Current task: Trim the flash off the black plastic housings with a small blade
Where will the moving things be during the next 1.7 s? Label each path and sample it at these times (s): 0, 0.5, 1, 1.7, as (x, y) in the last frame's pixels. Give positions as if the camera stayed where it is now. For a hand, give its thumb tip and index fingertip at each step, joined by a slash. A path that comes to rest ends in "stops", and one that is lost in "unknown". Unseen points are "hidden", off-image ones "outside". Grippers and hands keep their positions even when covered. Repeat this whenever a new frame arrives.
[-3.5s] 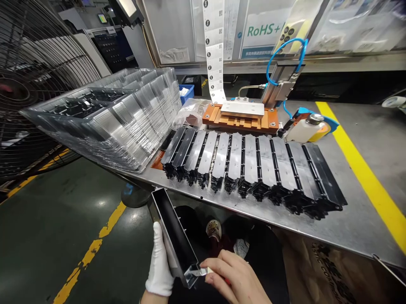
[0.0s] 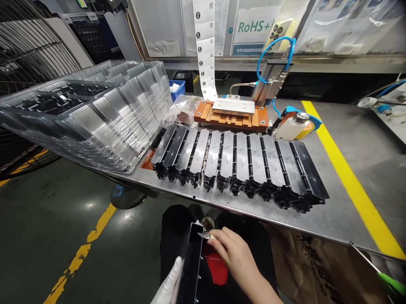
black plastic housing: (191, 266) (180, 264) (179, 263) (184, 276)
small trimming blade: (208, 236) (212, 236) (195, 272) (218, 239)
left hand: (181, 256)/(191, 254) (175, 256)/(184, 246) (173, 252)/(183, 256) (168, 247)/(183, 241)
right hand: (210, 241)/(206, 240) (218, 237)/(215, 248) (199, 273)/(199, 281) (210, 255)/(204, 233)

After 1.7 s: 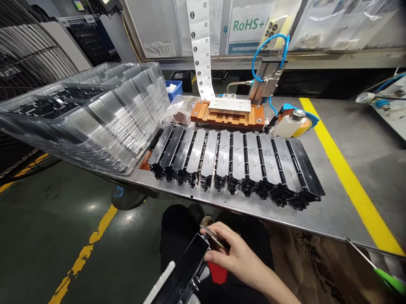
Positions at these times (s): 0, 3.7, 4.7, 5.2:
black plastic housing: (183, 275) (145, 256) (191, 262) (188, 262)
small trimming blade: (214, 238) (194, 264) (212, 239) (215, 234)
left hand: (166, 247)/(182, 241) (119, 252)/(156, 225) (186, 274)/(185, 240) (187, 279)/(183, 240)
right hand: (206, 254)/(201, 233) (196, 265)/(182, 275) (215, 241)/(213, 251) (209, 236)/(207, 239)

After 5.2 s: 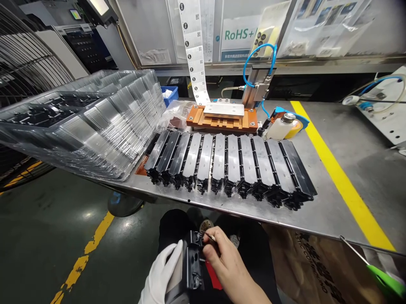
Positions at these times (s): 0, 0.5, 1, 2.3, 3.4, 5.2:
black plastic housing: (185, 269) (178, 259) (178, 259) (158, 261) (157, 264) (169, 259)
small trimming blade: (211, 238) (203, 255) (204, 257) (210, 281) (215, 250) (205, 265)
left hand: (184, 286)/(180, 246) (171, 271)/(169, 239) (171, 272)/(169, 240) (152, 262)/(181, 236) (149, 271)/(187, 257) (169, 267)/(181, 262)
right hand: (205, 240)/(204, 243) (202, 261)/(201, 275) (204, 264)/(202, 269) (204, 249)/(189, 268) (211, 256)/(201, 245) outside/(203, 275)

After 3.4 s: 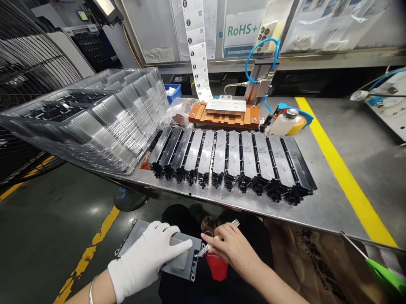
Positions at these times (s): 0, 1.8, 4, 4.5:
black plastic housing: (160, 250) (170, 245) (168, 244) (166, 238)
small trimming blade: (214, 241) (204, 251) (196, 253) (209, 238)
left hand: (152, 256)/(188, 245) (170, 252)/(182, 249) (177, 245)/(175, 238) (175, 239)/(176, 234)
right hand: (211, 245)/(201, 235) (189, 285)/(202, 260) (202, 246)/(202, 255) (215, 237)/(201, 244)

